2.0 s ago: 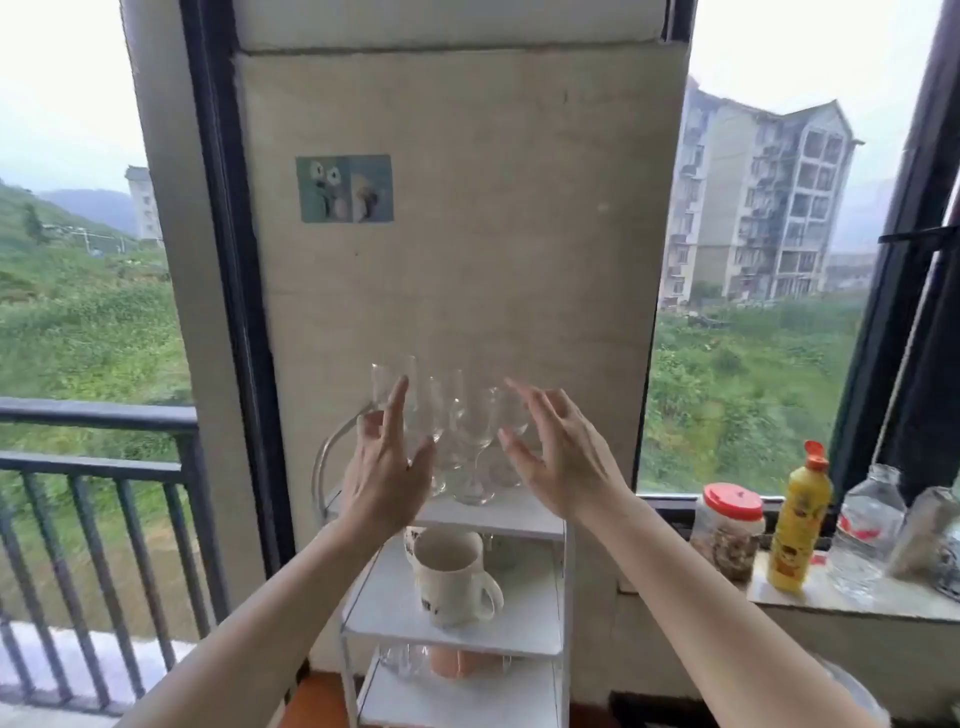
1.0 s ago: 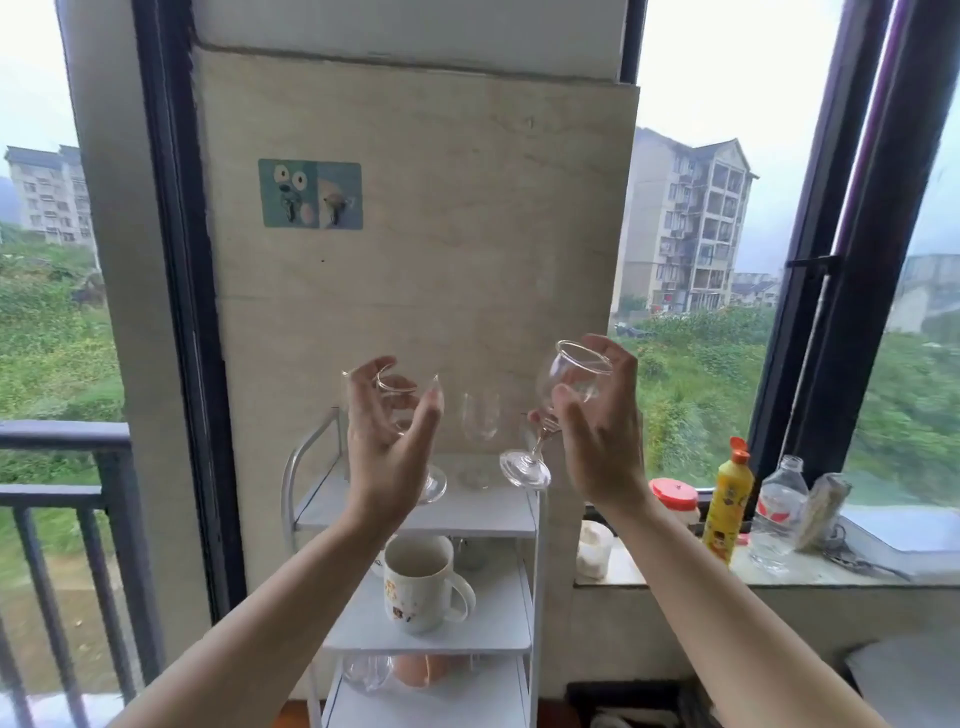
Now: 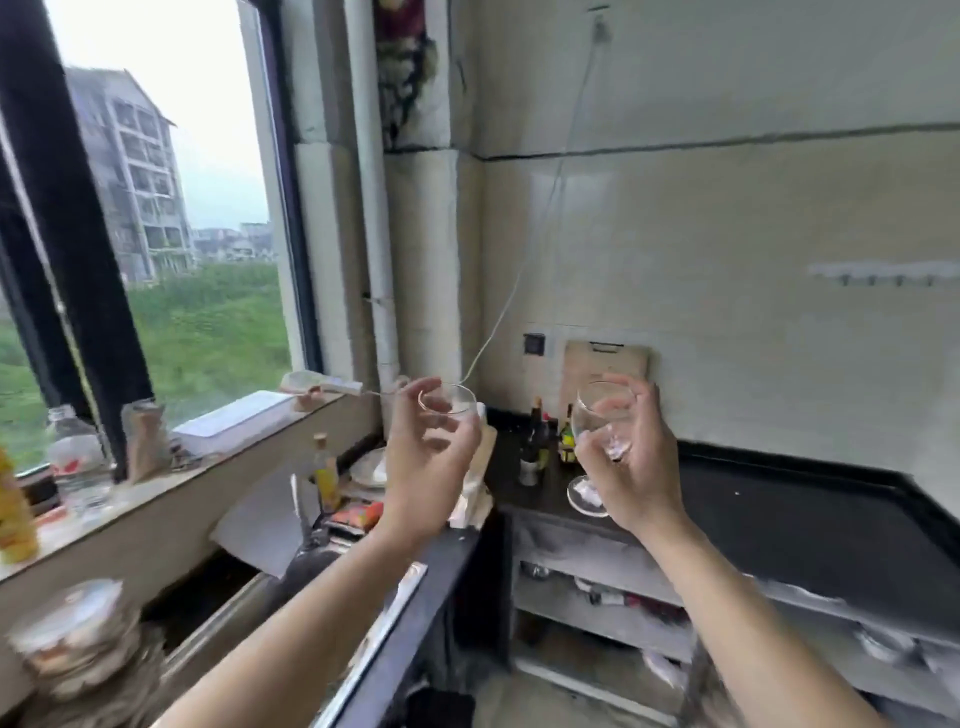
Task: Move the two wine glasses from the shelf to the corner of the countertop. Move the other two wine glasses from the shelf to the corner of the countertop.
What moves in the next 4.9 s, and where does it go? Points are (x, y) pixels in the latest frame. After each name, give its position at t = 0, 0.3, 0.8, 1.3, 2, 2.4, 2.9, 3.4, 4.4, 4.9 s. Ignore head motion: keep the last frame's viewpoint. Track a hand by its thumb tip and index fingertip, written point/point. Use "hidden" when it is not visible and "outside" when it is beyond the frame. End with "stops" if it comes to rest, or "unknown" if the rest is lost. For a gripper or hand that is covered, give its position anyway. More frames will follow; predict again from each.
small clear wine glass: (449, 425) (671, 432) (878, 421) (926, 381) (879, 397) (859, 448) (871, 459) (878, 448) hidden hidden
small clear wine glass: (602, 435) (820, 452) outside outside (938, 409) (906, 460) (900, 466) (904, 457) hidden hidden
left hand: (474, 415)/(448, 388) (703, 421)/(669, 381) (905, 412)/(881, 385) (952, 374)/(932, 356) (889, 399)/(869, 385) (866, 452)/(849, 437) (876, 464)/(860, 450) (875, 444)/(858, 430) (702, 351)/(679, 334) (503, 403)/(465, 378)
right hand: (584, 436)/(597, 382) (797, 448)/(811, 400) outside outside (926, 405)/(939, 397) (893, 459)/(910, 456) (890, 466)/(909, 462) (912, 462)/(930, 447) (734, 339)/(730, 322) (525, 384)/(510, 350)

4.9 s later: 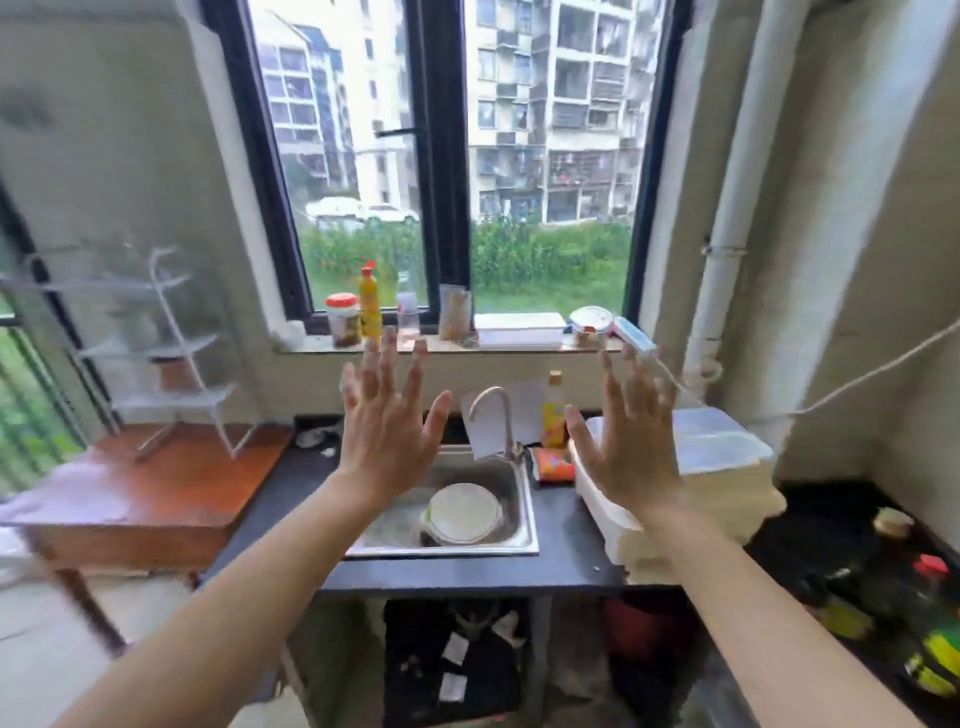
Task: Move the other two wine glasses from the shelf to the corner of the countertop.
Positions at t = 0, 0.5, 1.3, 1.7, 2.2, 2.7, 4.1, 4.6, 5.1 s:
small clear wine glass: hidden (110, 243) (110, 243) (110, 243) (110, 243) (73, 226) (281, 279) (569, 529) hidden
small clear wine glass: hidden (137, 246) (137, 246) (137, 246) (137, 246) (138, 235) (326, 289) outside hidden
left hand: (444, 395)/(418, 340) (201, 379)/(166, 345) (73, 278)/(41, 258) (77, 241)/(46, 214) (115, 234)/(109, 223) (89, 226)/(78, 226) (304, 283)/(300, 278) (644, 566)/(653, 471) unknown
right hand: (572, 410)/(604, 352) (301, 374)/(319, 336) (145, 270)/(161, 240) (130, 224)/(145, 198) (127, 237)/(142, 224) (122, 225)/(142, 224) (331, 282)/(361, 263) outside unknown

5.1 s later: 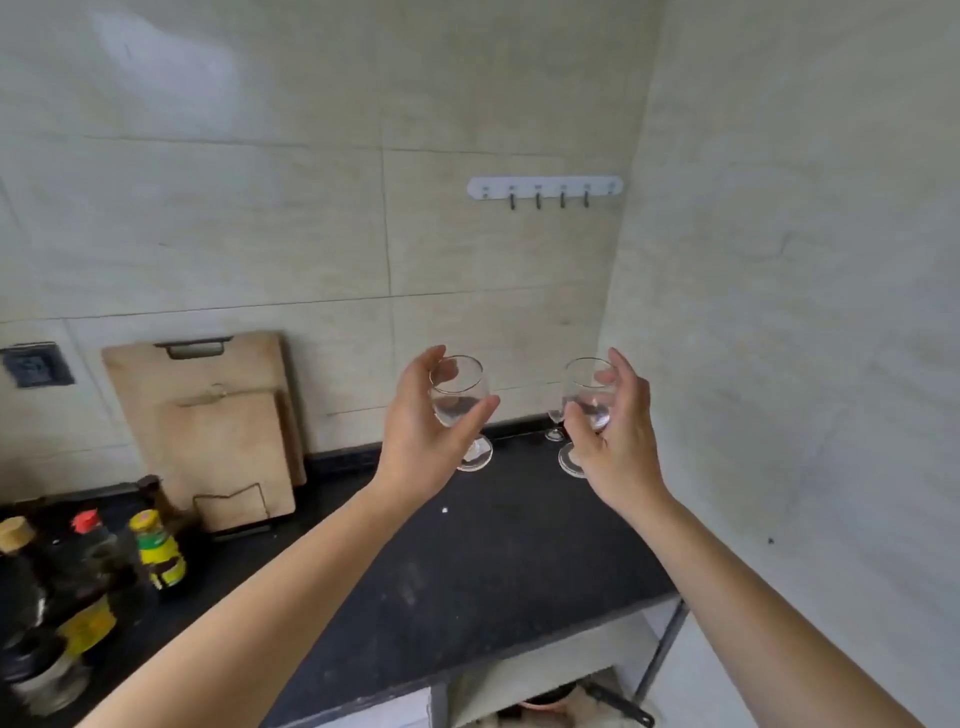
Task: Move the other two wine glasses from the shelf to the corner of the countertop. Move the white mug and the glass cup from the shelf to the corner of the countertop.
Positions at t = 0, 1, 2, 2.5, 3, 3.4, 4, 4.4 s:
small clear wine glass: (462, 405) (530, 370) (518, 405) (524, 383) hidden hidden hidden hidden
small clear wine glass: (586, 408) (571, 374) (540, 403) (546, 379) hidden hidden hidden hidden
left hand: (494, 401)/(444, 351) (534, 381)/(514, 363) (521, 420)/(506, 402) (494, 338)/(484, 331) (360, 326)/(323, 311) unknown
right hand: (571, 406)/(612, 354) (562, 382)/(568, 366) (543, 415)/(544, 395) (531, 339)/(533, 332) (435, 290)/(428, 273) (112, 609)/(43, 551) unknown

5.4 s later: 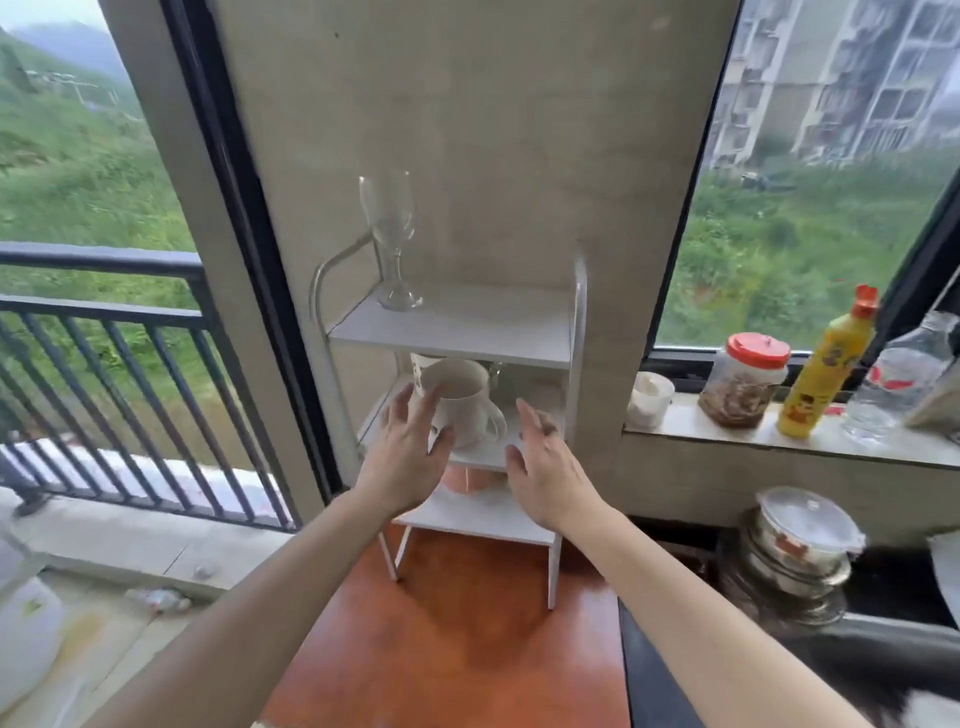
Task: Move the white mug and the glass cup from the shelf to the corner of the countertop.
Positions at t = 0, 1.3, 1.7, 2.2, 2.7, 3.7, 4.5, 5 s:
white mug with cartoon print: (456, 402) (422, 409) (421, 412) (414, 428) (454, 473) hidden hidden hidden
ribbed glass cup with handle: (513, 384) hidden (499, 389) (492, 421) (560, 508) hidden hidden hidden
left hand: (452, 423)/(436, 378) (431, 420)/(398, 398) (433, 427)/(404, 384) (454, 450)/(397, 398) (488, 504)/(429, 434) unknown
right hand: (511, 448)/(521, 399) (487, 362)/(477, 375) (516, 377)/(502, 403) (515, 425)/(508, 457) (594, 526)/(593, 576) unknown

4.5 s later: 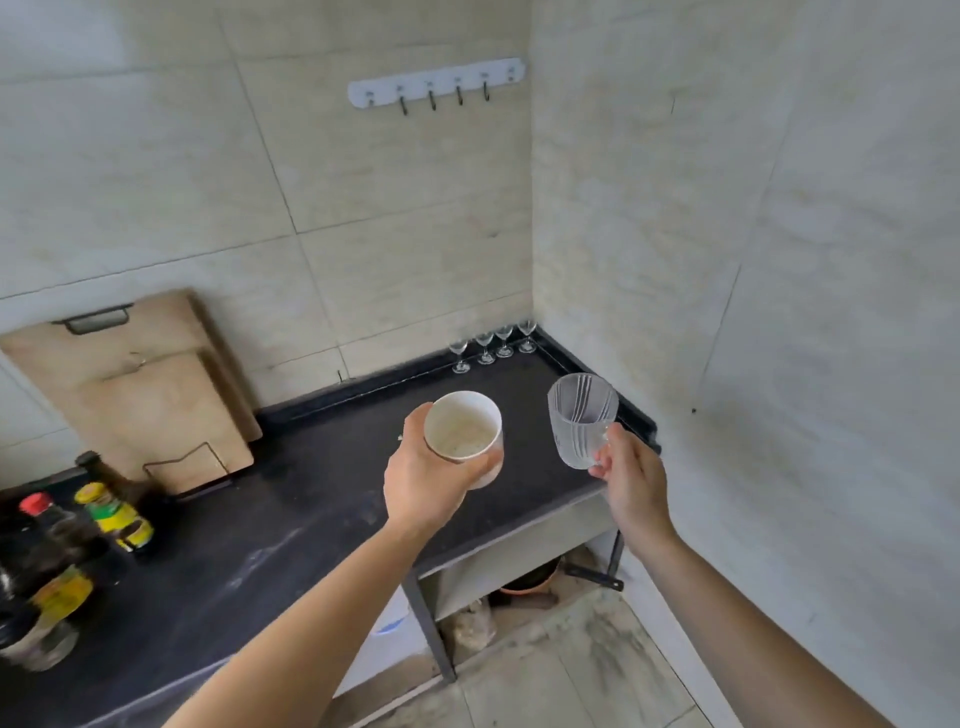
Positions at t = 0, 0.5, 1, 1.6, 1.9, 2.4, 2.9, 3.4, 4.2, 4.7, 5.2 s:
white mug with cartoon print: (463, 435) (482, 332) (493, 317) (508, 348) stops
ribbed glass cup with handle: (581, 419) (554, 323) (555, 308) (539, 331) (538, 332) (538, 330) hidden hidden hidden hidden hidden
left hand: (502, 445)/(441, 401) (512, 327)/(467, 306) (513, 309)/(481, 298) (526, 337)/(497, 335) (527, 338)/(496, 338) (522, 339)/(494, 335) (419, 246)/(395, 233) (173, 354)/(78, 338) unknown
right hand: (613, 424)/(602, 464) (576, 315)/(569, 327) (568, 301)/(564, 312) (554, 337)/(545, 346) (552, 338)/(541, 337) (549, 336)/(545, 347) (464, 224)/(465, 210) (232, 290)/(202, 241) unknown

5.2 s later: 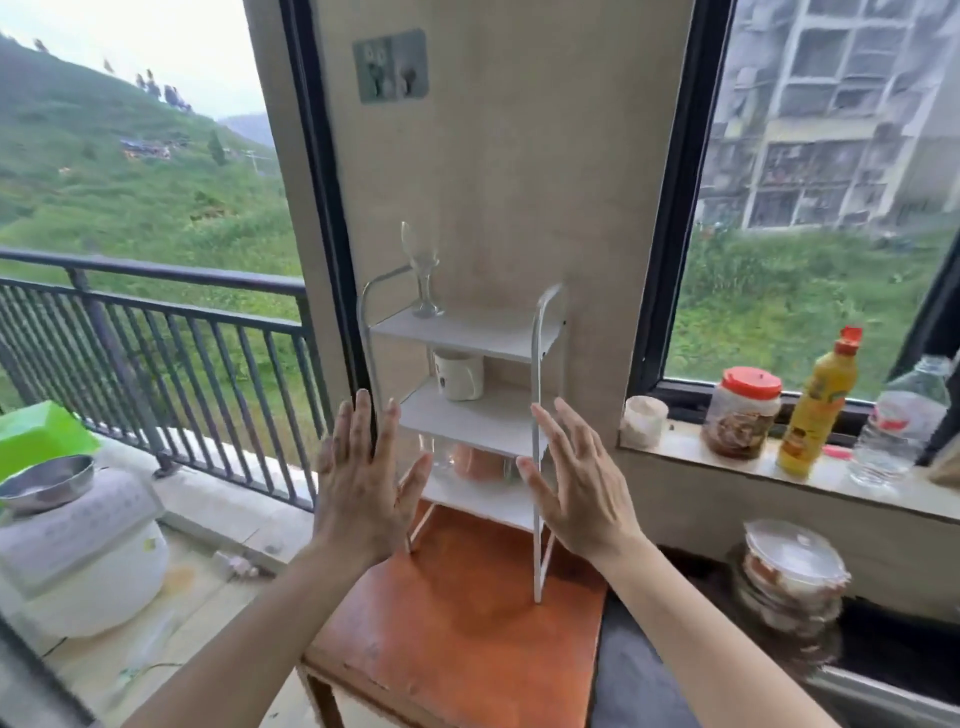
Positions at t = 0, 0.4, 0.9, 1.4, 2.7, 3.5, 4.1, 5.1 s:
white mug with black characters: (459, 374) (459, 374) (457, 378) (468, 389) outside hidden hidden hidden
small clear glass cup: (439, 453) (439, 453) (439, 453) hidden (534, 627) hidden hidden hidden
left hand: (423, 456)/(389, 400) (403, 425)/(396, 389) (397, 447)/(392, 450) (440, 442)/(439, 448) (522, 636)/(513, 691) unknown
right hand: (523, 461)/(538, 406) (467, 424)/(482, 396) (468, 384)/(477, 371) (481, 398)/(478, 406) outside unknown

